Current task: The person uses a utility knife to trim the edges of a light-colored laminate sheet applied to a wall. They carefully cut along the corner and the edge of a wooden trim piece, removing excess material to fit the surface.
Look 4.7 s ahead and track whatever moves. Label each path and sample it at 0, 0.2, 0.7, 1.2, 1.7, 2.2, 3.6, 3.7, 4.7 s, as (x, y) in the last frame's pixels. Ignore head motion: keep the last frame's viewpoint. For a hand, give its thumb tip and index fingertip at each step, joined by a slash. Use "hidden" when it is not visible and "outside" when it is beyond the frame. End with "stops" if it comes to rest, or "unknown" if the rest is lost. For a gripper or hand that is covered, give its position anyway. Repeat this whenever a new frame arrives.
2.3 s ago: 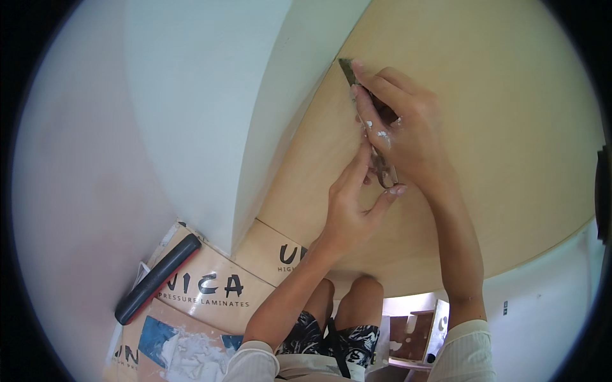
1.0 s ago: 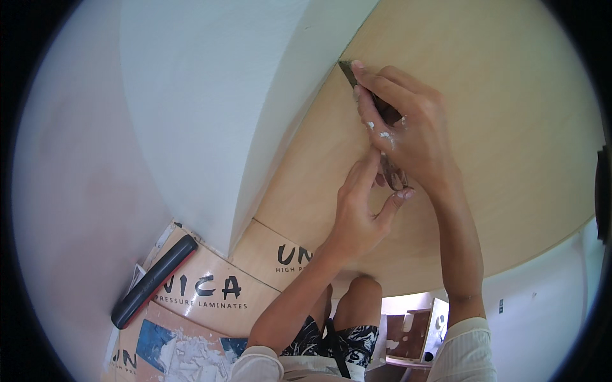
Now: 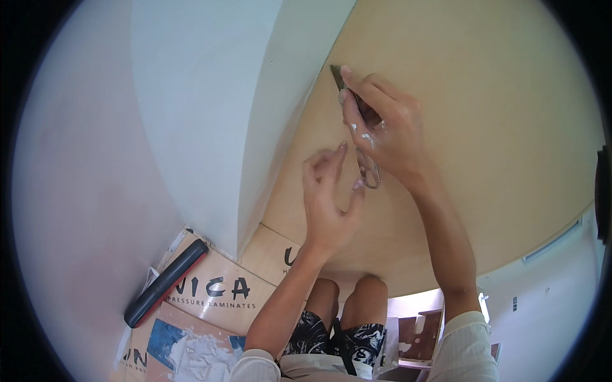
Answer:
metal utility knife: (354, 127) (355, 122) (355, 118) (353, 116) (352, 120) (350, 121) (322, 127) (321, 130) (288, 123)
left hand: (358, 185)/(338, 146) (370, 190)/(353, 139) (371, 188)/(353, 144) (367, 187)/(351, 145) (368, 187)/(352, 145) (363, 186)/(354, 142) (337, 192)/(322, 151) (326, 187)/(313, 149) (279, 163)/(280, 143)
right hand: (349, 98)/(342, 75) (348, 87)/(340, 65) (347, 90)/(340, 66) (344, 84)/(338, 61) (342, 93)/(334, 70) (340, 93)/(332, 76) (323, 103)/(327, 83) (317, 103)/(326, 85) (293, 90)/(304, 83)

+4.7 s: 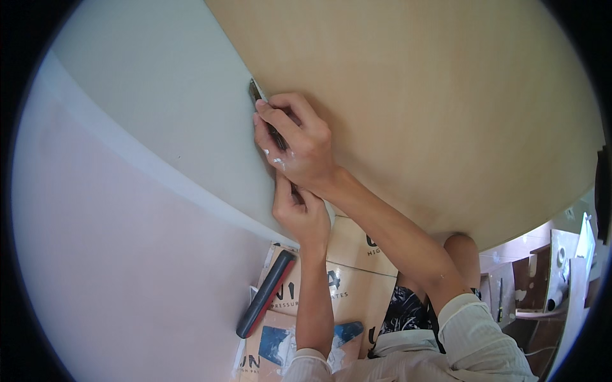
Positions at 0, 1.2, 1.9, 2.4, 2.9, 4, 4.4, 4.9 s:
metal utility knife: (278, 141) (280, 151) (279, 149) (277, 149) (273, 148) (275, 154) (280, 154) (318, 164)
left hand: (297, 174)/(291, 155) (293, 186)/(288, 166) (290, 186)/(283, 163) (293, 190)/(285, 164) (290, 189)/(281, 163) (291, 194)/(280, 170) (283, 225)/(278, 191) (250, 127)/(248, 83)
right hand: (258, 117)/(258, 109) (263, 125)/(263, 117) (262, 124)/(261, 115) (263, 132)/(261, 123) (260, 131)/(258, 121) (259, 131)/(258, 122) (268, 141)/(267, 129) (300, 146)/(301, 135)

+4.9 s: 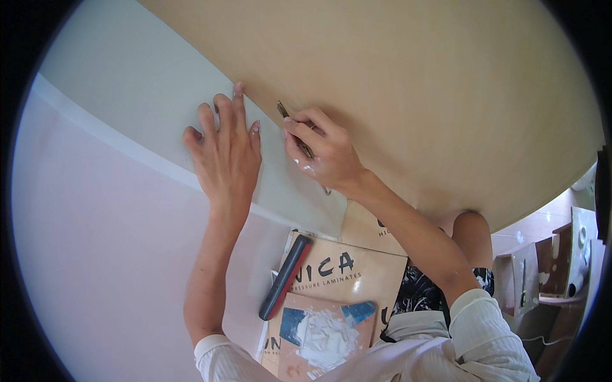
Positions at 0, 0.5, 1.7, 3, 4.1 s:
metal utility knife: (305, 149) (302, 140) (417, 187) (402, 201) (281, 123)
left hand: (246, 125)/(238, 89) (235, 117)/(237, 94) (219, 110)/(225, 104) (264, 182)/(216, 185) (273, 186)/(258, 180)
right hand: (288, 135)/(287, 126) (287, 128)/(284, 115) (407, 181)/(408, 167) (390, 199)/(384, 183) (277, 109)/(252, 94)

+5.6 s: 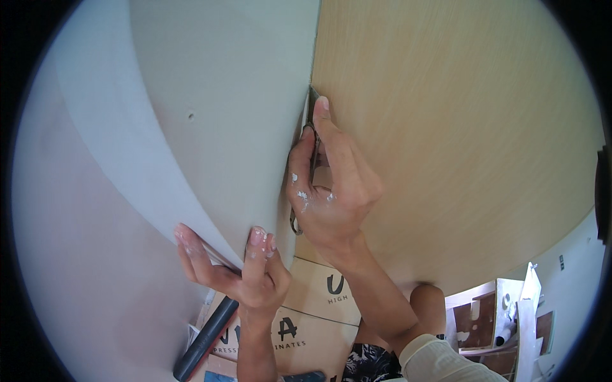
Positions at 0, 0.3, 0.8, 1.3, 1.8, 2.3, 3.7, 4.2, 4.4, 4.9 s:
right hand: (312, 135)/(318, 100) (315, 136)/(323, 101) (318, 129)/(325, 97) (312, 146)/(319, 117) (312, 140)/(323, 105) (314, 131)/(322, 95) (321, 133)/(331, 98) (316, 125)/(329, 92) (316, 125)/(328, 91) (317, 122)/(327, 87)

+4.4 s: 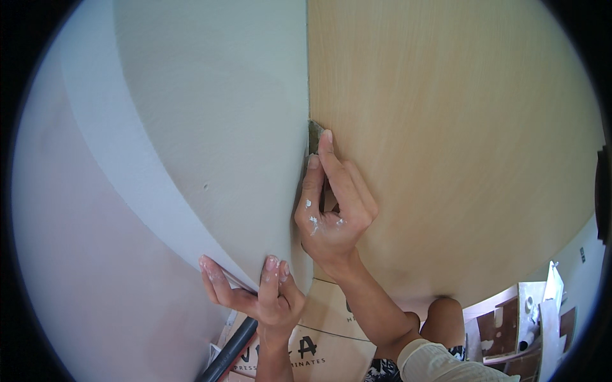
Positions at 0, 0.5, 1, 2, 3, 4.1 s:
metal utility knife: (314, 185) (313, 181) (315, 187) (313, 188) (308, 184) (355, 168)
right hand: (318, 160)/(325, 129) (319, 157)/(323, 125) (322, 162)/(328, 130) (322, 158)/(326, 125) (316, 155)/(323, 123) (339, 149)/(323, 116)

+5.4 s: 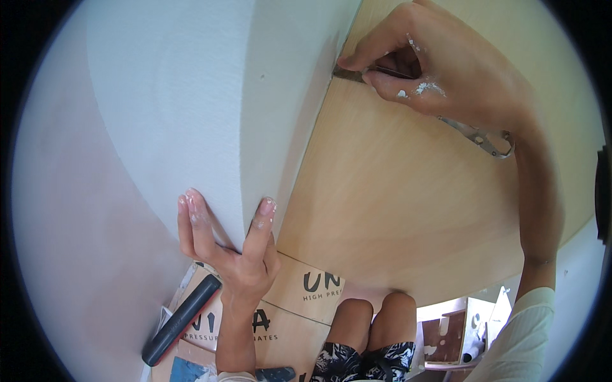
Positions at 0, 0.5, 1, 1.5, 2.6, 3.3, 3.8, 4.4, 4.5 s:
metal utility knife: (426, 101) (435, 122) (432, 116) (436, 111) (439, 96) (409, 137) (426, 125) (434, 118) (434, 117)
left hand: (251, 218)/(270, 203) (250, 220)/(269, 208) (247, 222)/(270, 210) (254, 220)/(274, 204) (261, 216)/(251, 200) (260, 212)/(233, 190) (263, 214)/(237, 195) (263, 219)/(232, 205) (263, 219)/(232, 204)
right hand: (395, 79)/(380, 74) (398, 96)/(382, 97) (404, 84)/(433, 97) (381, 74)/(367, 43) (400, 63)/(438, 71) (382, 82)/(384, 86) (393, 95)/(392, 96) (404, 92)/(405, 99) (405, 86)/(410, 95)

